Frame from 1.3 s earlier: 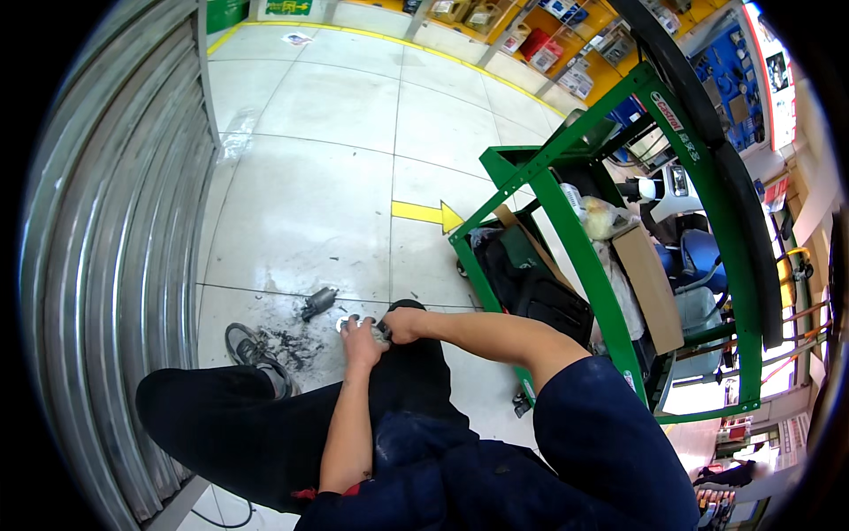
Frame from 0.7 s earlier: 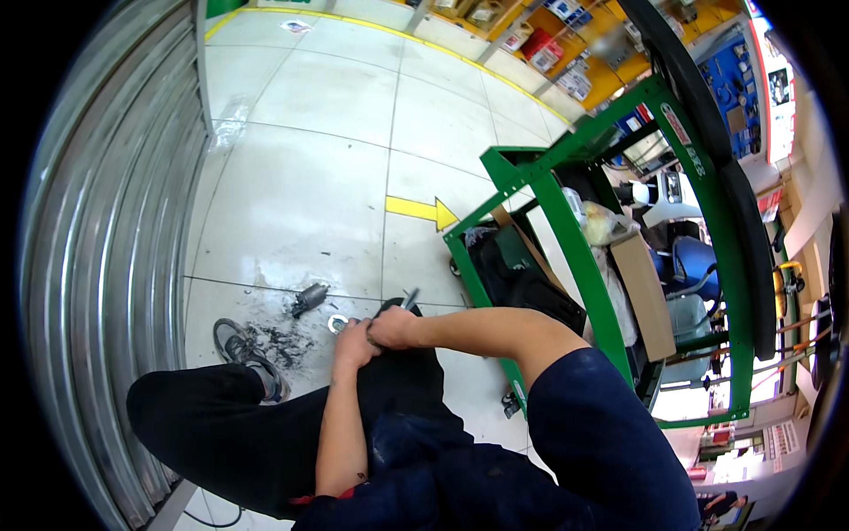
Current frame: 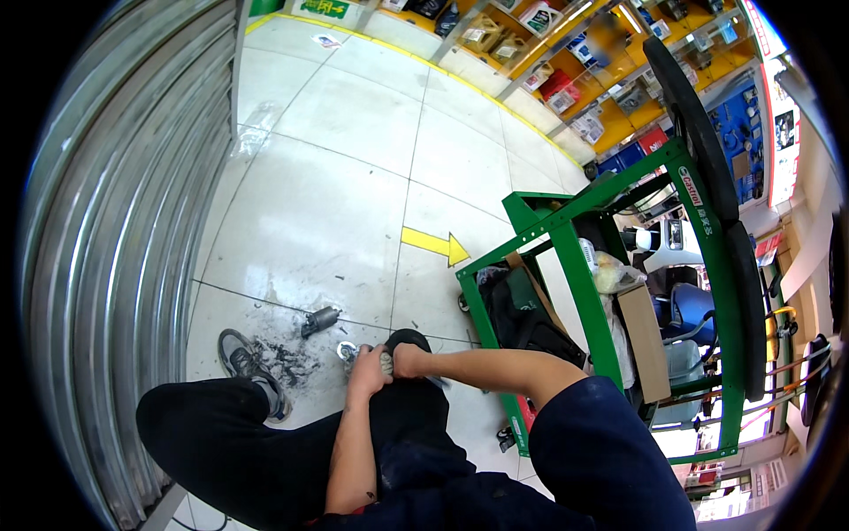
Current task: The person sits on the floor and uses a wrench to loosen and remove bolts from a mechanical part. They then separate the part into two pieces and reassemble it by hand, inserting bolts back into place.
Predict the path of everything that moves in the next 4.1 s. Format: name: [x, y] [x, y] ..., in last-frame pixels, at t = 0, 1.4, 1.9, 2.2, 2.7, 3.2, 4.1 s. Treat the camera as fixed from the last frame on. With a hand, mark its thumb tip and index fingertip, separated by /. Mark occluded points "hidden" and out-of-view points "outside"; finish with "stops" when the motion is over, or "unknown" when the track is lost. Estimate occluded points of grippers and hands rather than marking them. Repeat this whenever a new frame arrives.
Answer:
chrome ratchet wrench: [432, 378] [435, 367] [406, 352] [411, 358] [419, 367] [427, 376] [397, 357]
right hand: [397, 373]/[401, 370] [402, 340]/[400, 332] [397, 343]/[394, 336] [397, 340]/[392, 336] [401, 340]/[402, 343] [399, 344]/[399, 352] [395, 366]/[392, 353]

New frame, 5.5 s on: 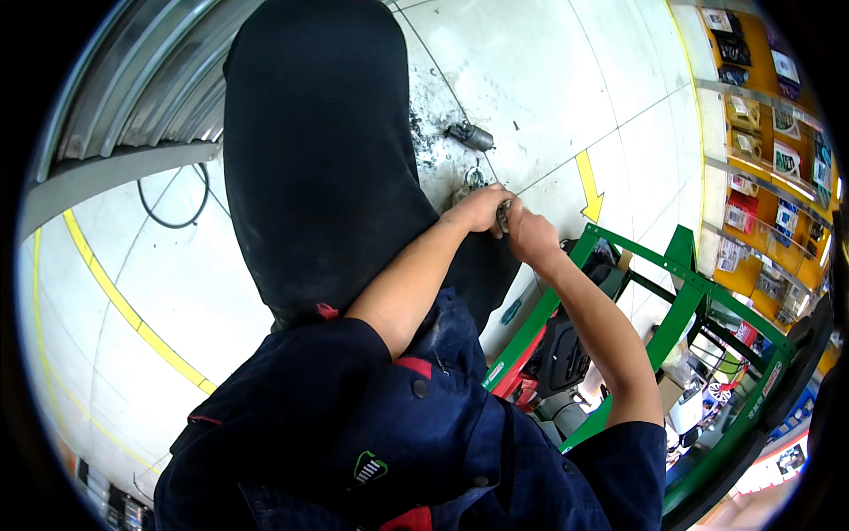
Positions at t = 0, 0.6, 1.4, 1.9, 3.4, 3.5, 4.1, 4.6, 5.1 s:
grey metal starter motor: [480, 202] [483, 201] [473, 200] [475, 188] [468, 198] [468, 198] [465, 199] [461, 204] [459, 176]
chrome ratchet wrench: [505, 219] [512, 249] [516, 226] [523, 233] [538, 224] [539, 223] [530, 228] [527, 231] [522, 223]
left hand: [496, 235]/[513, 202] [497, 231]/[516, 202] [495, 234]/[515, 209] [508, 217]/[512, 198] [514, 219]/[517, 202] [516, 219]/[518, 204] [510, 216]/[512, 210] [507, 219]/[500, 193] [498, 206]/[497, 182]
right hand: [506, 223]/[515, 210] [509, 226]/[513, 208] [510, 236]/[520, 219] [530, 208]/[533, 197] [534, 213]/[533, 211] [534, 211]/[531, 212] [520, 222]/[524, 213] [517, 222]/[517, 208] [507, 209]/[511, 196]

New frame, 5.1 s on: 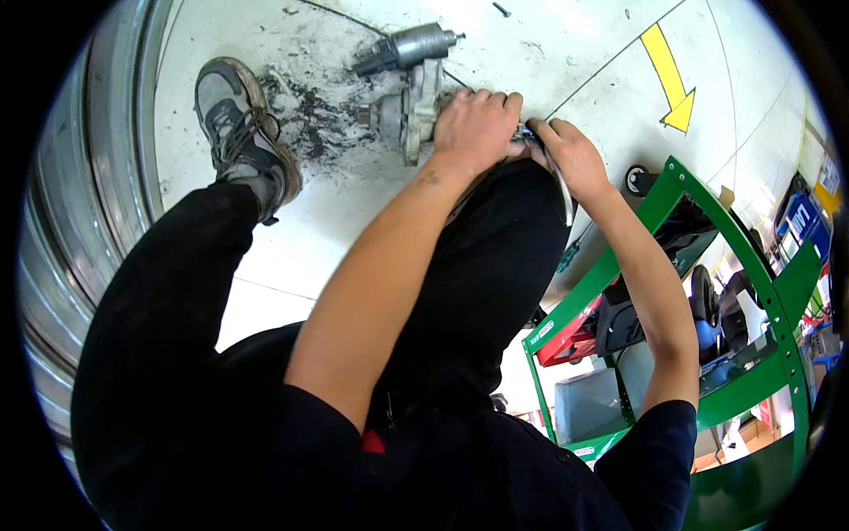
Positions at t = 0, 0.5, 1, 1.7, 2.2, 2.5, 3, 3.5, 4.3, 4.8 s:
grey metal starter motor: [438, 119] [411, 111] [412, 114] [414, 116] [415, 114] [413, 112] [416, 113] stops
chrome ratchet wrench: [557, 174] [544, 115] [530, 164] [547, 104] [544, 134] [540, 92] [543, 167] [538, 184] [520, 187] [534, 182]
left hand: [514, 150]/[505, 111] [482, 153]/[475, 103] [487, 154]/[474, 102] [494, 145]/[486, 106] [492, 141]/[487, 107] [493, 148]/[486, 108] [497, 144]/[488, 107] [500, 146]/[490, 106] [494, 149]/[489, 107] [502, 146]/[496, 108]
right hand: [532, 152]/[534, 128] [502, 117]/[511, 136] [497, 119]/[512, 137] [508, 111]/[514, 136] [507, 119]/[514, 138] [515, 93]/[513, 128] [508, 157]/[525, 139] [502, 149]/[522, 141] [519, 143]/[520, 132] [521, 172]/[531, 132]

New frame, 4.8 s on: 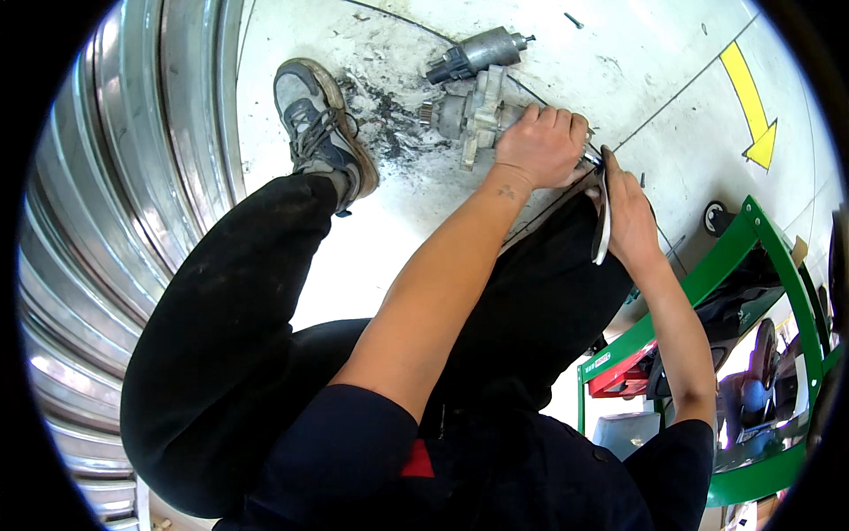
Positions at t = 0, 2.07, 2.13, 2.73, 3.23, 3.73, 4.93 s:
grey metal starter motor: [496, 123] [522, 114] [523, 114] [519, 82] [516, 108] [516, 108] [575, 98]
chrome ratchet wrench: [604, 206] [638, 106] [646, 111] [601, 115] [590, 121] [618, 140] [603, 183]
left hand: [575, 164]/[570, 123] [588, 155]/[593, 115] [587, 151]/[593, 113] [555, 109]/[573, 72] [561, 75]/[587, 35] unknown
right hand: [591, 193]/[604, 152] [621, 107]/[618, 111] [623, 105]/[621, 106] [600, 106]/[614, 102] [578, 107]/[573, 99] [625, 132]/[616, 119] [591, 188]/[582, 177]

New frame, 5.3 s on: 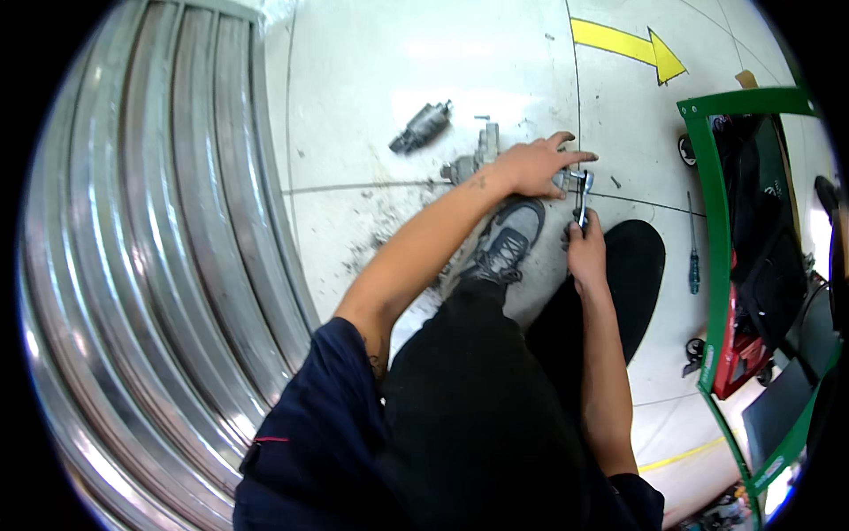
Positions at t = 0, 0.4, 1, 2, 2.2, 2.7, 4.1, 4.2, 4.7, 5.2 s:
grey metal starter motor: [511, 170] [520, 177] [502, 186] stops
chrome ratchet wrench: [585, 206] [583, 195] [577, 216] [573, 204] [573, 203] [574, 203] [565, 159] stops
left hand: [560, 201]/[593, 155] [552, 133]/[542, 112] [548, 197]/[545, 162] [550, 175]/[545, 169] [551, 174]/[543, 171] [552, 173]/[544, 167] [538, 181]/[534, 173] [544, 187]/[538, 172] [543, 173]/[538, 165] [537, 161]/[534, 157]
right hand: [574, 224]/[576, 213] [570, 214]/[578, 194] [559, 199]/[565, 193] [552, 189]/[558, 183] [553, 185]/[560, 182] [553, 185]/[561, 183] [561, 166]/[565, 158] [562, 167]/[562, 155] [559, 166]/[556, 151] [555, 163]/[555, 148]

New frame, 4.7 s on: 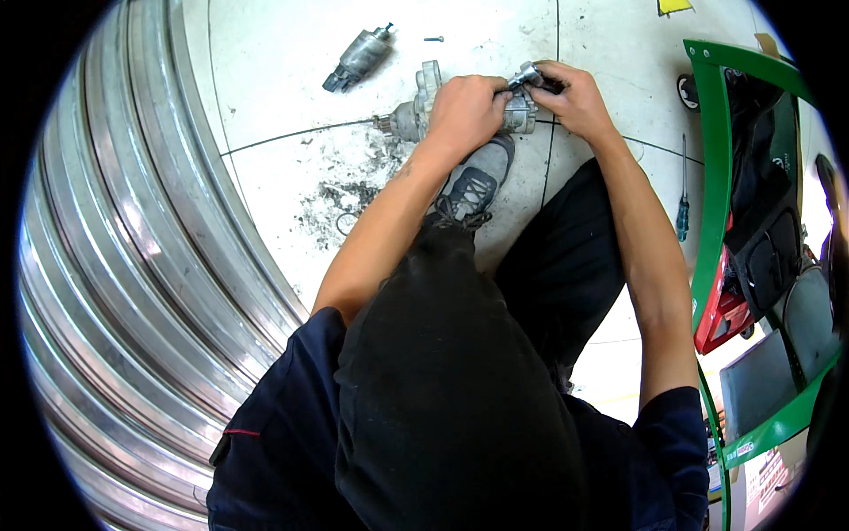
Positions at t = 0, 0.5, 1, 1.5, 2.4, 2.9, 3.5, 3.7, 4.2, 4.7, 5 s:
chrome ratchet wrench: [544, 82] [542, 79] [540, 78] [590, 63] [580, 73] [541, 91] [538, 78] [551, 85] [576, 117] [554, 140] [544, 130]
left hand: [511, 100]/[505, 91] [504, 87]/[500, 81] [507, 95]/[502, 85] [501, 97]/[505, 81] [515, 105]/[501, 60] [461, 170]/[458, 160] [236, 53]/[216, 53] outside [521, 151]/[527, 103] [519, 131]/[522, 87] [514, 130]/[515, 85]
right hand: [532, 92]/[528, 73] [527, 88]/[526, 70] [529, 82]/[530, 65] [577, 46]/[576, 49] [560, 60]/[558, 64] [525, 93]/[528, 91] [543, 76]/[541, 80] [533, 83]/[531, 87] [586, 82]/[567, 79] [546, 102]/[536, 114] [530, 95]/[529, 98]

